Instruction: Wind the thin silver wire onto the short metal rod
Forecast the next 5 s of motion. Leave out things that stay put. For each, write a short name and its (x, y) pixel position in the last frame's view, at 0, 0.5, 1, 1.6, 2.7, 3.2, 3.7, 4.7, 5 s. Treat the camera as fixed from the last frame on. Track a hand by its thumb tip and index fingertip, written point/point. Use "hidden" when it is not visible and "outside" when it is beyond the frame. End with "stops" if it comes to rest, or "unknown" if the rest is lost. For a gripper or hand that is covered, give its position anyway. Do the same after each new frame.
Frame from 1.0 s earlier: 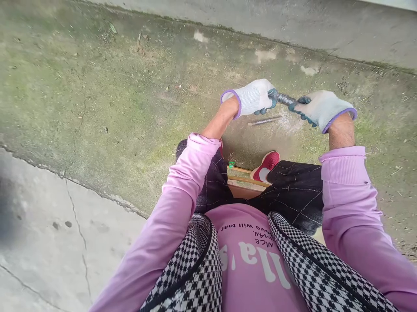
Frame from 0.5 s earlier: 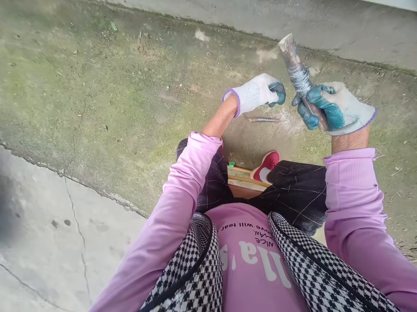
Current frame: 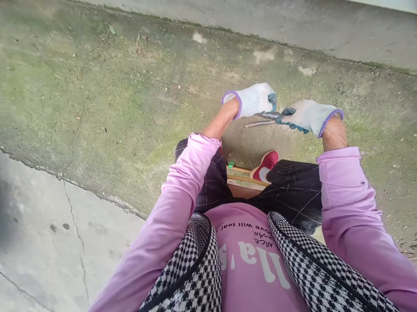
short thick rod wound with silver wire: (279, 116) (274, 120) (284, 101) (295, 86) (294, 88) (296, 86) (295, 73) (292, 117) (295, 114)
thin spool stick with silver wire: (261, 123) (261, 123) (261, 123) (261, 123) (261, 123) (261, 123) (261, 123) (261, 123) (268, 171)
left hand: (266, 108)/(264, 113) (262, 102)/(262, 110) (268, 101)/(271, 103) (281, 99)/(286, 102) (283, 92)/(282, 95) (287, 90)/(295, 87) (291, 85)/(292, 80) (263, 123)/(258, 123) (271, 134)/(262, 128)
right hand: (276, 120)/(289, 126) (273, 126)/(284, 129) (280, 107)/(293, 113) (281, 93)/(290, 102) (293, 98)/(277, 112) (295, 90)/(288, 104) (284, 86)/(292, 84) (286, 123)/(284, 125) (287, 121)/(292, 122)

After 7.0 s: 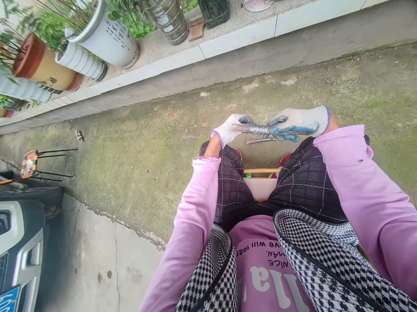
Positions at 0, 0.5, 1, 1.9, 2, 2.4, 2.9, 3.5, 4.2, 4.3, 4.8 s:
short thick rod wound with silver wire: (269, 131) (270, 116) (268, 131) (266, 113) (266, 126) (266, 132) (271, 109) (268, 125) (264, 140) (263, 140) (265, 118)
thin spool stick with silver wire: (261, 140) (260, 137) (247, 138) (246, 138) (246, 138) (245, 140) (239, 143) (241, 148) stops
left hand: (249, 130)/(250, 129) (251, 131)/(258, 129) (246, 126)/(247, 127) (251, 129)/(254, 127) (247, 128)/(250, 129) (247, 129)/(253, 129) (250, 128)/(253, 127) (254, 132)/(256, 132) (250, 127)/(250, 126) (250, 128)/(251, 126) (257, 134)/(259, 131)
right hand: (260, 137)/(272, 138) (268, 120)/(274, 125) (256, 138)/(266, 139) (253, 116)/(263, 124) (255, 131)/(264, 134) (260, 141)/(273, 137) (257, 112)/(264, 119) (265, 131)/(274, 133) (257, 147)/(266, 145) (258, 145)/(269, 145) (257, 126)/(266, 127)

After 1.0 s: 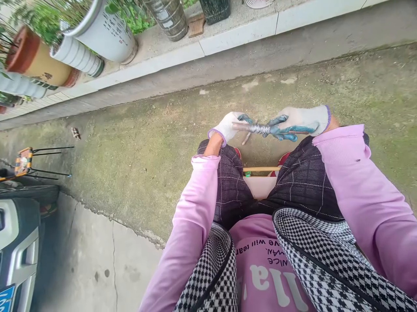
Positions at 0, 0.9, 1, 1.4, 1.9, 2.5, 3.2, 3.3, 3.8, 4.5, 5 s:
short thick rod wound with silver wire: (268, 129) (267, 111) (267, 124) (267, 131) (272, 107) (268, 123) (264, 138) (264, 139) (265, 116) (266, 122) (267, 126)
thin spool stick with silver wire: (248, 136) (246, 136) (246, 136) (246, 138) (240, 141) (243, 145) stops
left hand: (247, 124)/(247, 125) (251, 127)/(254, 125) (247, 127)/(250, 127) (248, 127)/(253, 127) (250, 126)/(254, 125) (254, 130)/(257, 130) (251, 125)/(250, 125) (250, 126)/(251, 124) (257, 132)/(260, 129) (257, 132)/(254, 129) (258, 132)/(260, 129)
right hand: (257, 136)/(267, 137) (254, 114)/(263, 123) (255, 129)/(265, 132) (260, 140)/(274, 136) (258, 110)/(265, 117) (266, 130)/(274, 132) (258, 146)/(267, 144) (258, 144)/(269, 144) (258, 124)/(267, 126) unknown

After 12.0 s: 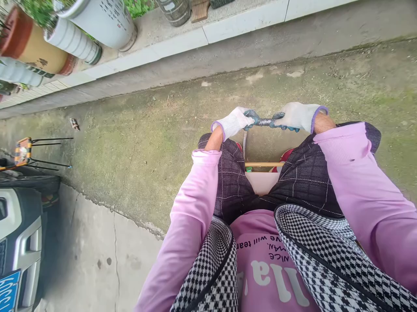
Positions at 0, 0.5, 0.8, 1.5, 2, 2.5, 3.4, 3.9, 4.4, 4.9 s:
short thick rod wound with silver wire: (269, 122) (272, 107) (268, 133) (271, 106) (268, 134) (269, 123) (273, 101) (267, 133) (272, 102) (267, 134)
thin spool stick with silver wire: (245, 145) (247, 145) (247, 144) (248, 142) (246, 133) (246, 137) stops
right hand: (264, 125)/(278, 127) (261, 109)/(267, 120) (260, 137)/(275, 137) (259, 107)/(267, 116) (260, 138)/(274, 138) (269, 126)/(277, 129) (267, 105)/(272, 114) (258, 136)/(274, 136) (270, 108)/(272, 112) (260, 139)/(276, 138)

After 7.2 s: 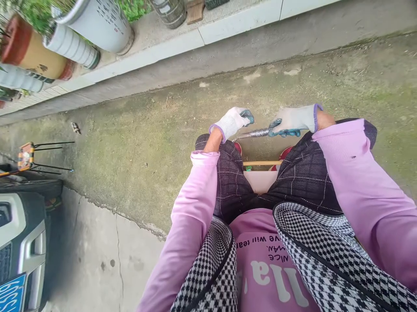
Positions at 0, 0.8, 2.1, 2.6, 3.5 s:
short thick rod wound with silver wire: (266, 133) (265, 85) (247, 56) (253, 59) (258, 53)
left hand: (248, 123)/(251, 124) (268, 79)/(264, 76) (252, 54)/(251, 55) (255, 57)/(252, 57) (255, 56)/(253, 53)
right hand: (268, 134)/(275, 135) (258, 85)/(273, 93) (256, 79)/(253, 63) (261, 72)/(262, 68) (256, 66)/(260, 70)

